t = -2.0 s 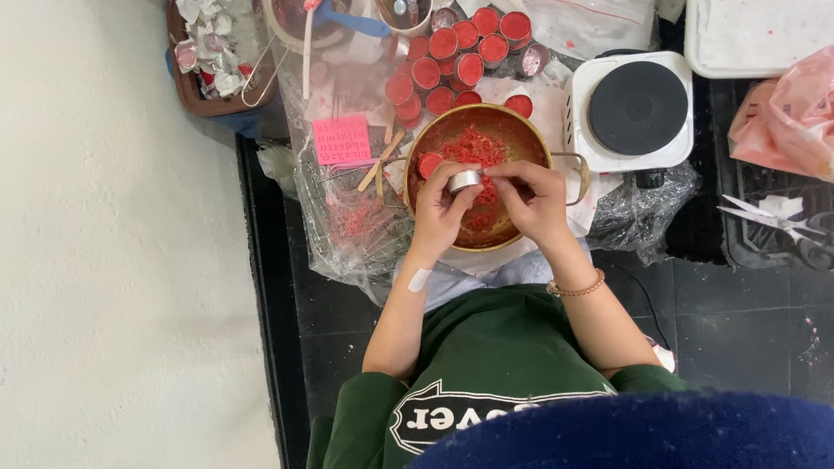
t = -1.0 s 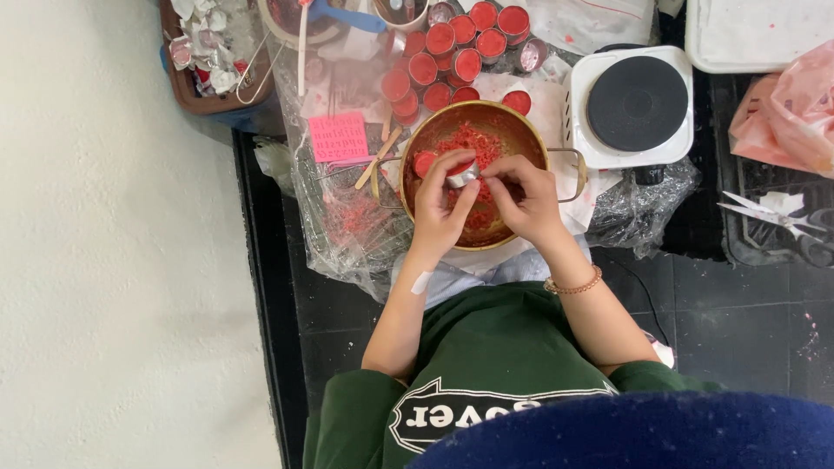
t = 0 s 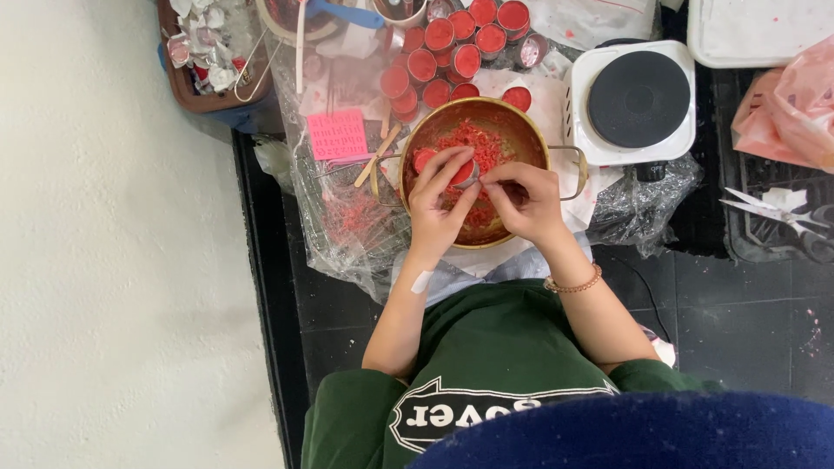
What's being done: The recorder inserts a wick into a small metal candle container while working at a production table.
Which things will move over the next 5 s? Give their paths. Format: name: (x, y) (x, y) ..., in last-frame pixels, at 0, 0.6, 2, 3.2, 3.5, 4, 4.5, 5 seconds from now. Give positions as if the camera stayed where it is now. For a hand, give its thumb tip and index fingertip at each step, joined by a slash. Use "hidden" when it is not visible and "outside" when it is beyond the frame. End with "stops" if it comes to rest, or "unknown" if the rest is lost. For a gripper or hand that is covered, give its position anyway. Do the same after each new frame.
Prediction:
red tealight candle in metal cup: (464, 173) (464, 172) (444, 168) (442, 178) (463, 163) (453, 170) (444, 169) (444, 176)
small thin wick: (480, 180) (481, 176) hidden hidden hidden hidden (461, 169) (461, 169)
left hand: (477, 187)/(469, 150) (478, 186)/(466, 146) (458, 177)/(449, 149) (413, 173)/(443, 167) (455, 176)/(458, 139) (431, 169)/(464, 155) (427, 173)/(449, 151) (433, 180)/(448, 157)
right hand: (491, 183)/(488, 178) (491, 179)/(489, 173) (494, 165)/(487, 157) (479, 178)/(479, 174) (486, 174)/(476, 151) (498, 167)/(493, 154) (474, 180)/(473, 169) (475, 182)/(474, 175)

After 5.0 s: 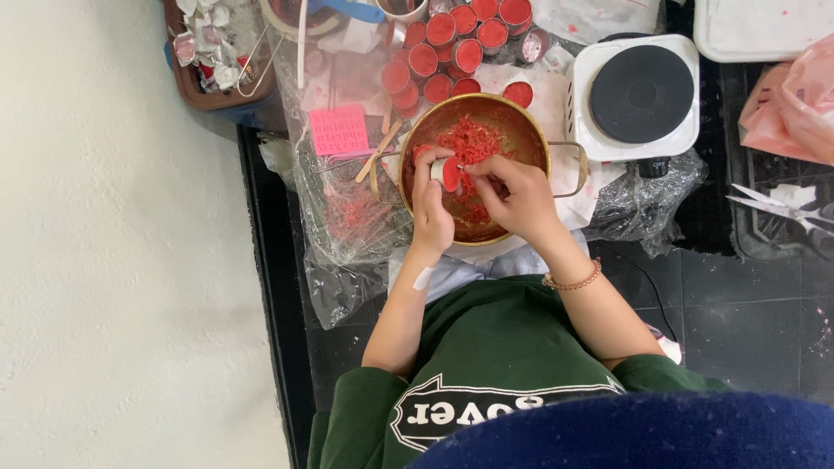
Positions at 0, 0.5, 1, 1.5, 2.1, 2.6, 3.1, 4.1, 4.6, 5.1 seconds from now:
left hand: (434, 178)/(449, 155) (435, 177)/(455, 157) (439, 178)/(461, 157) (420, 179)/(435, 157) (432, 181)/(442, 157) (436, 181)/(448, 158) (435, 176)/(454, 161) (432, 165)/(451, 162) (438, 160)/(453, 171) (446, 160)/(456, 178)

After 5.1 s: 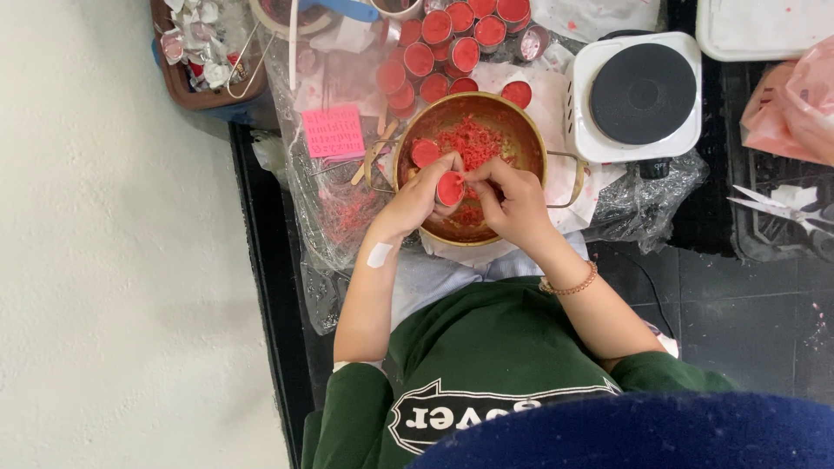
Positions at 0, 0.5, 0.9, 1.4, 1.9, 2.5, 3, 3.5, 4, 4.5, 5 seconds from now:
red tealight candle in metal cup: (450, 189) (448, 202) (453, 212) (459, 220) (459, 175) (447, 182) (450, 181) (456, 186) (457, 194) (460, 198) (447, 170)
small thin wick: (461, 179) (456, 186) (459, 198) (461, 206) hidden hidden (465, 174) (466, 172) (462, 178) (466, 180) (463, 173)
left hand: (447, 162)/(457, 180) (450, 176)/(463, 186) (459, 188)/(454, 208) (473, 205)/(450, 212) (451, 153)/(466, 161) (458, 205)/(437, 166) (465, 193)/(434, 175) (470, 199)/(442, 181) (459, 215)/(439, 189) (453, 219)/(457, 182) (446, 190)/(445, 146)
right hand: (476, 181)/(473, 179) (469, 189)/(469, 186) (471, 197)/(469, 194) (477, 209)/(472, 202) (490, 168)/(488, 158) (499, 171)/(474, 158) (477, 180)/(477, 173) (480, 176)/(476, 171) (477, 180)/(470, 176) (479, 180)/(474, 175) (486, 165)/(467, 150)

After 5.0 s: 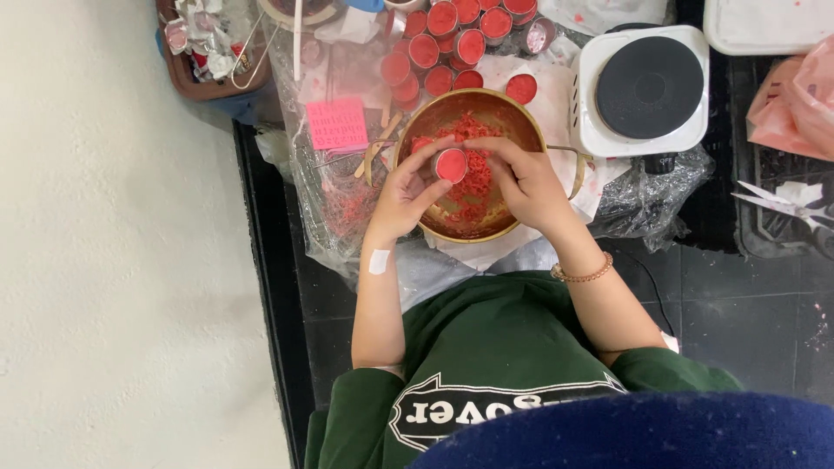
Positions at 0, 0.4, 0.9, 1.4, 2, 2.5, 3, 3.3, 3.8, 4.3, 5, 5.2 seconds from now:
red tealight candle in metal cup: (451, 165) (444, 159) (450, 174) (462, 182) (448, 169) (448, 171) (454, 178) (443, 167) (436, 171) (449, 178) (458, 184) (459, 186)
small thin wick: (467, 168) (465, 162) (466, 166) (469, 168) (471, 168) (464, 162) (463, 166) (455, 155) (453, 164) (462, 167) (472, 170) (465, 168)
left hand: (450, 185)/(449, 141) (444, 174)/(442, 139) (465, 195)/(441, 158) (469, 205)/(455, 169) (454, 190)/(441, 142) (457, 191)/(444, 152) (449, 187)/(460, 159) (427, 161)/(437, 150) (412, 162)/(433, 153) (425, 162)/(449, 159) (462, 159)/(474, 167) (472, 153)/(493, 165)
right hand: (491, 161)/(472, 145) (482, 174)/(481, 166) (483, 174)/(477, 166) (489, 176)/(482, 169) (490, 174)/(485, 171) (485, 169)/(475, 163) (480, 170)/(474, 166) (475, 164)/(466, 158) (473, 173)/(466, 169) (481, 170)/(473, 167) (492, 173)/(484, 172) (491, 170)/(480, 171)

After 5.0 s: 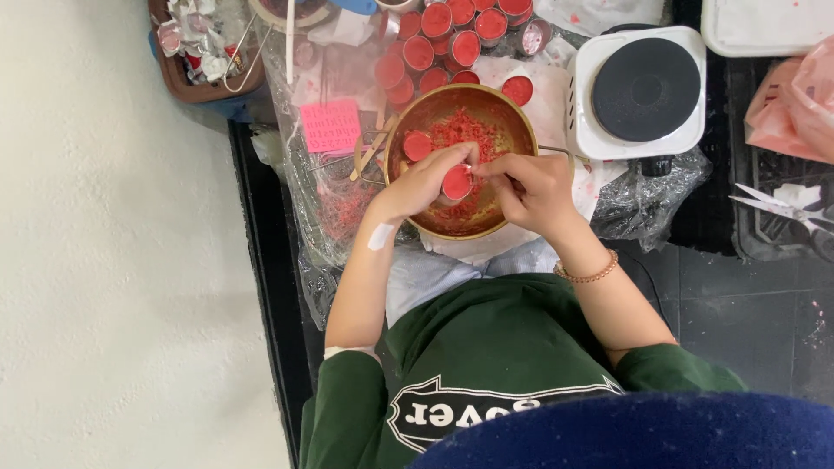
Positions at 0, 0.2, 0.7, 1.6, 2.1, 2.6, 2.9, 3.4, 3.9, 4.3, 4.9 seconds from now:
red tealight candle in metal cup: (456, 184) (458, 185) (456, 162) (456, 166) (457, 175) (456, 187) (454, 194) (451, 162) (450, 157) (438, 158) (442, 173)
small thin wick: (470, 169) (463, 167) (463, 179) (475, 168) (472, 164) (466, 171) (463, 177) (475, 153) (465, 158) (458, 161) (459, 154)
left hand: (460, 158)/(472, 166) (471, 152)/(492, 164) (450, 128)/(471, 134) (463, 187)/(449, 150) (461, 196)/(450, 162) (446, 196)/(451, 169) (438, 186)/(454, 179) (432, 148)/(461, 149) (441, 158)/(458, 126) (416, 147)/(445, 137) (417, 154)/(454, 162)
right hand: (491, 172)/(482, 171) (489, 169)/(478, 170) (488, 181)/(478, 181) (494, 177)/(485, 169) (490, 171)/(481, 166) (490, 177)/(480, 175) (488, 183)/(473, 178) (491, 164)/(483, 152) (484, 160)/(484, 150) (473, 174)/(470, 160) (471, 160)/(473, 153)

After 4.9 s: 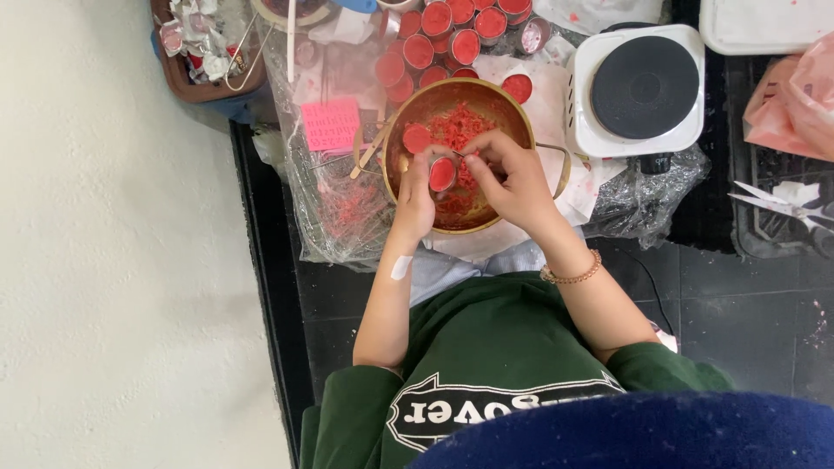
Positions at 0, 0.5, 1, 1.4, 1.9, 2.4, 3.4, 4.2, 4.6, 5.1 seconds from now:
small thin wick: (459, 155) (456, 162) (450, 174) (455, 161) (455, 157) (447, 165) (449, 169) (445, 182) (455, 162) (441, 179)
right hand: (470, 161)/(472, 154) (460, 168)/(463, 170) (457, 180)/(460, 184) (470, 169)/(468, 161) (468, 165)/(465, 157) (463, 171)/(457, 165) (467, 174)/(459, 167) (463, 183)/(455, 180) (471, 167)/(463, 160) (457, 180)/(449, 177)

